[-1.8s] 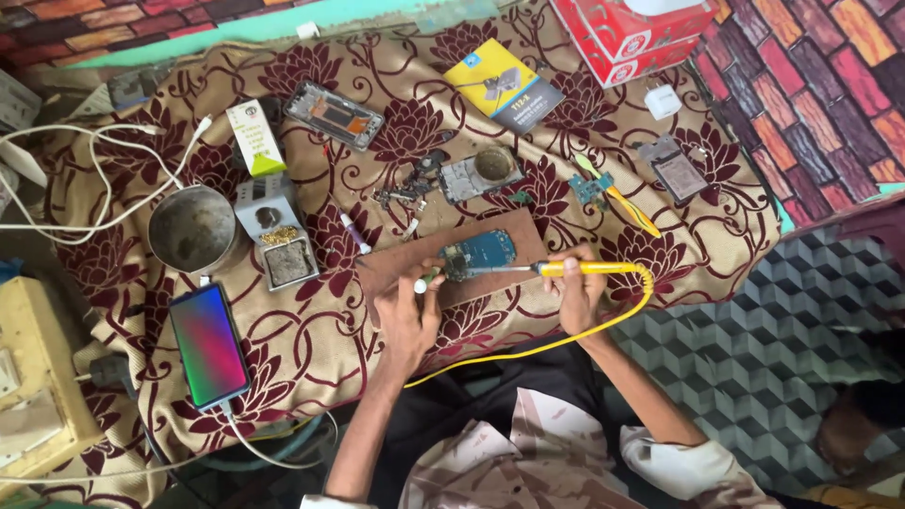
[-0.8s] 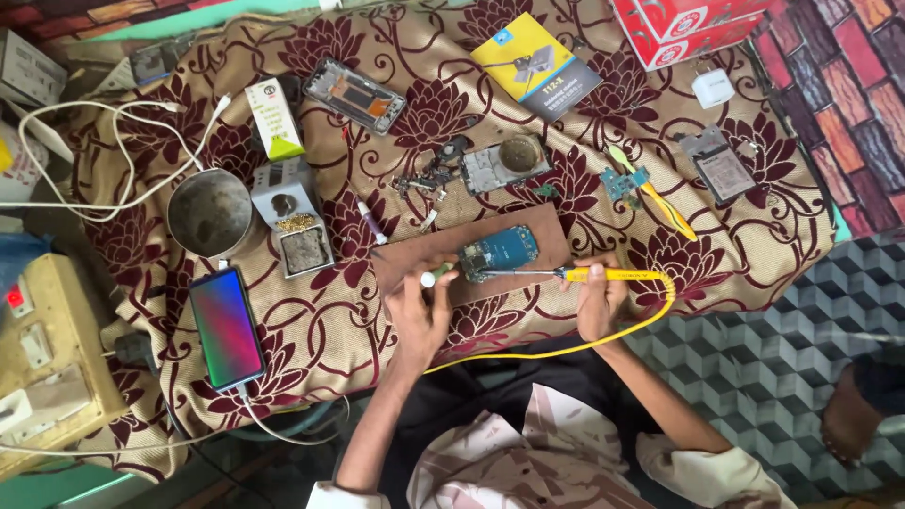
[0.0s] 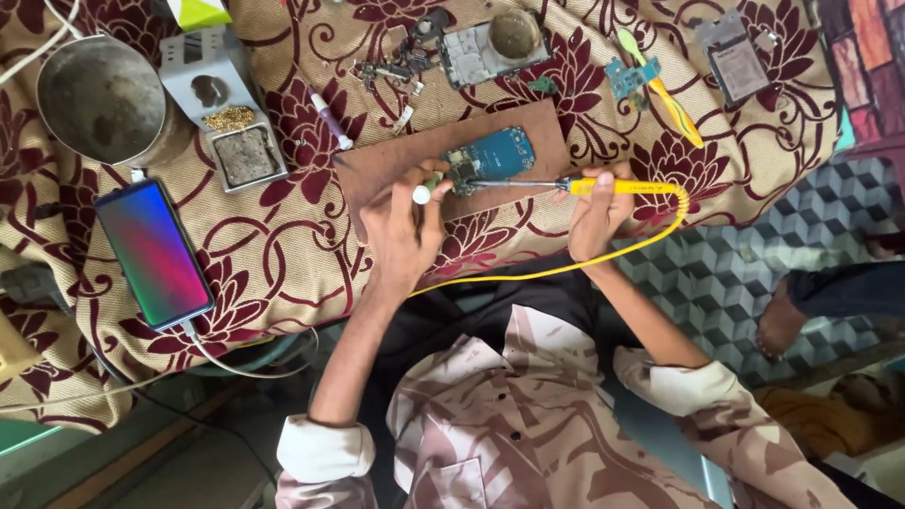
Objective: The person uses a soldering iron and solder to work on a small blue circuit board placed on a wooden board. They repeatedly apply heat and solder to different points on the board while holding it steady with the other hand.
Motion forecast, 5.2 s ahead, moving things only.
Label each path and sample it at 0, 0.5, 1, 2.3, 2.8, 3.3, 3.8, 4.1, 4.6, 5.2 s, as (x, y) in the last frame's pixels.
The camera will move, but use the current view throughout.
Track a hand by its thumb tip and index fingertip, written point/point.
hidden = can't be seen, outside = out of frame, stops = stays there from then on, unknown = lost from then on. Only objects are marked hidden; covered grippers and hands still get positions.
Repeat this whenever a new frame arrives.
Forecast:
yellow soldering iron: (584, 187) (582, 192) (566, 175) (584, 95) (564, 84) (570, 166) (562, 177) (563, 180) (571, 181) (569, 191)
green screwdriver with white cap: (430, 188) (425, 189) (434, 185) (411, 174) (395, 174) (405, 175) (396, 182) (399, 185) (414, 184) (416, 186)
left hand: (441, 181)/(426, 174) (437, 182)/(419, 180) (443, 181)/(431, 171) (415, 175)/(407, 172) (397, 174)/(396, 168) (409, 178)/(405, 168) (402, 182)/(402, 170) (408, 181)/(406, 173) (424, 179)/(417, 171) (425, 183)/(418, 178)
right hand: (606, 175)/(594, 176) (599, 176)/(590, 182) (565, 159)/(580, 166) (584, 89)/(580, 82) (561, 84)/(562, 70) (592, 157)/(568, 156) (579, 170)/(561, 173) (581, 170)/(564, 174) (590, 170)/(570, 173) (587, 179)/(570, 179)

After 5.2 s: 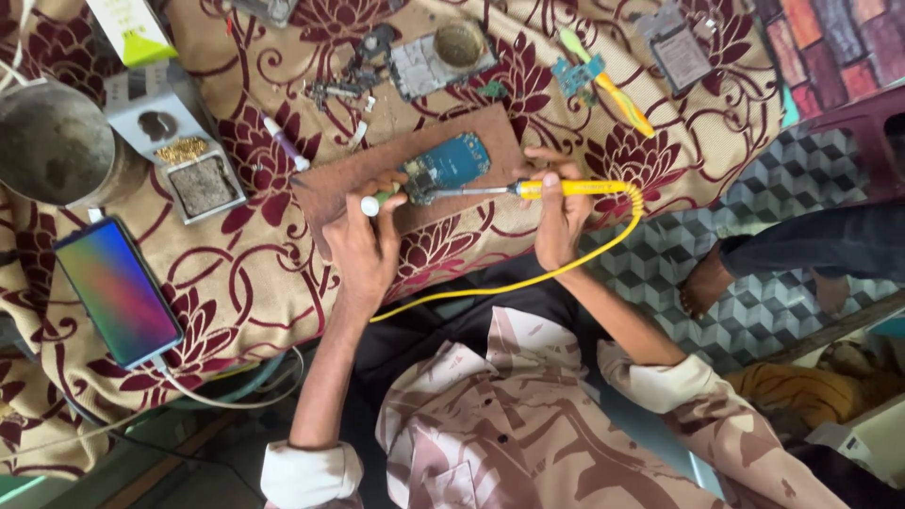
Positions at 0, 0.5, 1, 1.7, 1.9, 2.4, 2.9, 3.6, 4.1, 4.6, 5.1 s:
yellow soldering iron: (534, 189) (536, 186) (531, 188) (498, 174) (490, 178) (493, 162) (524, 180) (517, 84) (551, 107) (535, 174) (528, 177)
right hand: (550, 176)/(534, 178) (552, 173)/(535, 178) (544, 175)/(529, 185) (485, 165)/(502, 176) (475, 172)/(497, 184) (472, 165)/(490, 173) (523, 165)/(525, 181) (510, 79)/(512, 79) (575, 97)/(553, 100) (550, 162)/(532, 162) (542, 166)/(524, 165)

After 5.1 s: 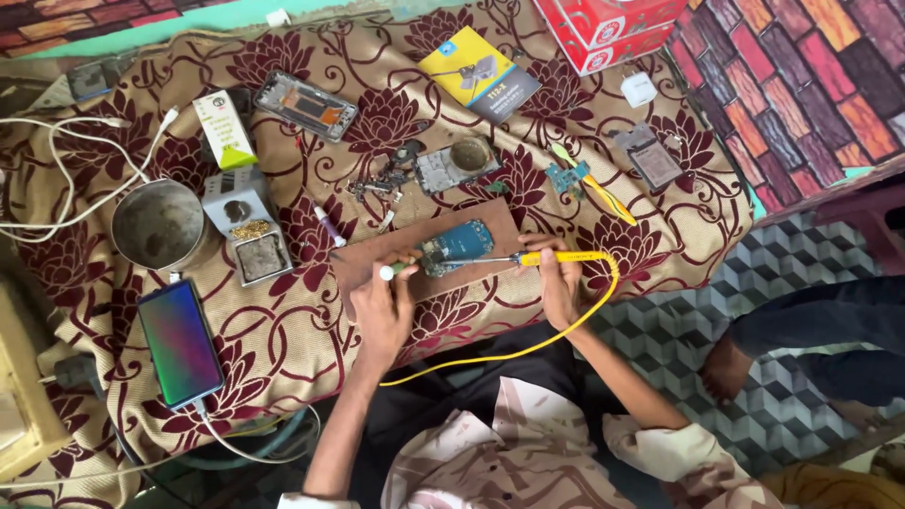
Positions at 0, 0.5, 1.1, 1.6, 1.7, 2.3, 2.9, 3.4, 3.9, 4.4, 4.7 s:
yellow soldering iron: (534, 259) (532, 258) (535, 257) (527, 256) (533, 256) (537, 262) (522, 264) (506, 254) (559, 247) (532, 179) (526, 175)
green screwdriver with white cap: (396, 269) (396, 269) (399, 269) (391, 268) (394, 268) (401, 270) (408, 271) (413, 271) (420, 268) (412, 267) (409, 269)
left hand: (400, 265)/(399, 256) (400, 269)/(403, 257) (404, 266)/(404, 253) (396, 267)/(398, 257) (398, 270)/(398, 261) (403, 272)/(405, 255) (413, 270)/(410, 258) stops
right hand: (546, 249)/(530, 249) (547, 250)/(532, 249) (547, 248)/(532, 248) (541, 252)/(528, 251) (543, 241)/(528, 249) (551, 252)/(535, 249) (529, 254)/(533, 259) (493, 244)/(515, 263) (560, 234)/(554, 240) (525, 173)/(525, 178) (517, 170)/(518, 169)

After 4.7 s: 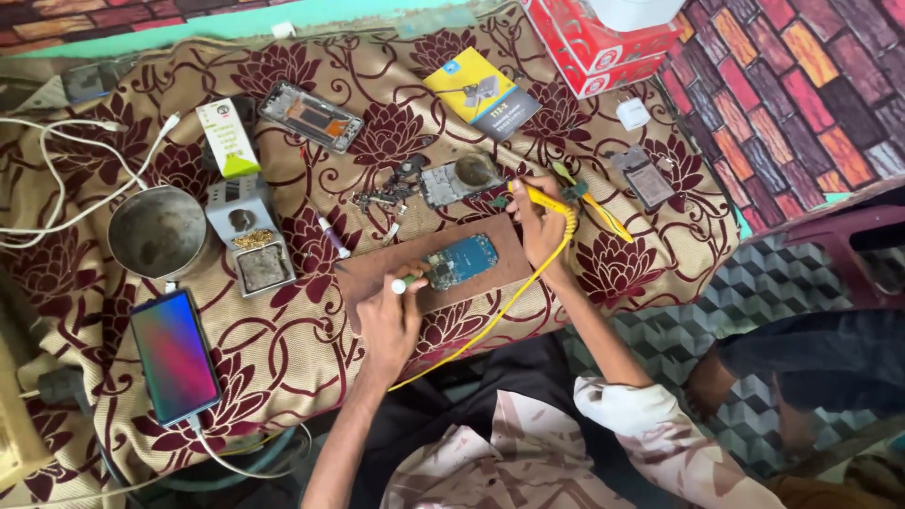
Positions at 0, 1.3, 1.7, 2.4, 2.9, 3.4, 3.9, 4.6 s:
yellow soldering iron: (525, 191) (535, 263) (540, 264) (523, 260) (514, 249) (507, 243) (498, 243) (487, 241)
green screwdriver with white cap: (407, 281) (383, 285) (389, 283) (387, 269) (388, 265) (382, 262) (357, 265) (358, 256)
left hand: (411, 279)/(411, 268) (389, 287)/(394, 277) (394, 283)/(398, 270) (391, 273)/(395, 261) (394, 269)/(396, 258) (390, 264)/(391, 255) (371, 263)/(374, 258) (710, 469)/(716, 466)
right hand: (517, 187)/(517, 185) (555, 247)/(531, 250) (559, 247)/(542, 252) (534, 250)/(520, 252) (515, 240)/(514, 226) (506, 225)/(506, 214) (495, 232)/(492, 228) (481, 234)/(485, 238)

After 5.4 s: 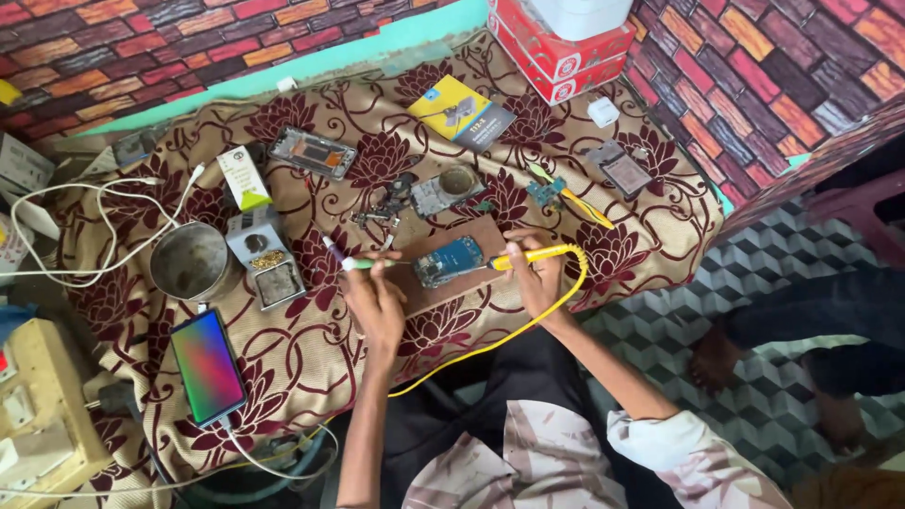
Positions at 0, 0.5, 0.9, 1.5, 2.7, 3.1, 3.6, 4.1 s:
yellow soldering iron: (508, 262) (511, 261) (509, 255) (482, 246) (496, 185) (510, 190) (525, 254) (525, 266)
green screwdriver with white cap: (365, 263) (378, 261) (388, 263) (388, 260) (389, 263) (386, 267) (391, 272) (394, 285)
left hand: (373, 262)/(380, 252) (383, 265)/(389, 254) (390, 266)/(392, 256) (390, 264)/(393, 253) (392, 270)/(398, 258) (391, 269)/(393, 257) (393, 274)/(398, 266) (400, 284)/(402, 278)
right hand: (512, 247)/(506, 242) (516, 243)/(508, 244) (514, 236)/(508, 234) (474, 239)/(485, 245) (492, 179)/(492, 181) (505, 180)/(504, 185) (543, 234)/(522, 245) (538, 249)/(521, 257)

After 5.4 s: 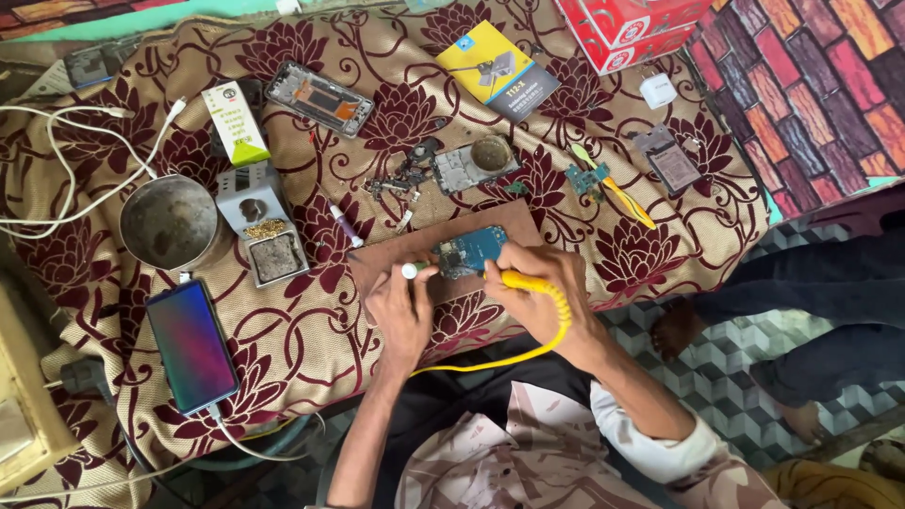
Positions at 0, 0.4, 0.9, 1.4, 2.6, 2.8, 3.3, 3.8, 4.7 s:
yellow soldering iron: (518, 280) (524, 315) (602, 254) (533, 198) (539, 247) (538, 252) (538, 252) (535, 252) (515, 250)
right hand: (486, 270)/(512, 279) (507, 311)/(520, 311) (607, 271)/(612, 252) (518, 203)/(524, 191) (552, 242)/(541, 240) (549, 245)/(539, 243) (545, 246)/(537, 246) (540, 248)/(534, 246) (502, 247)/(511, 247)

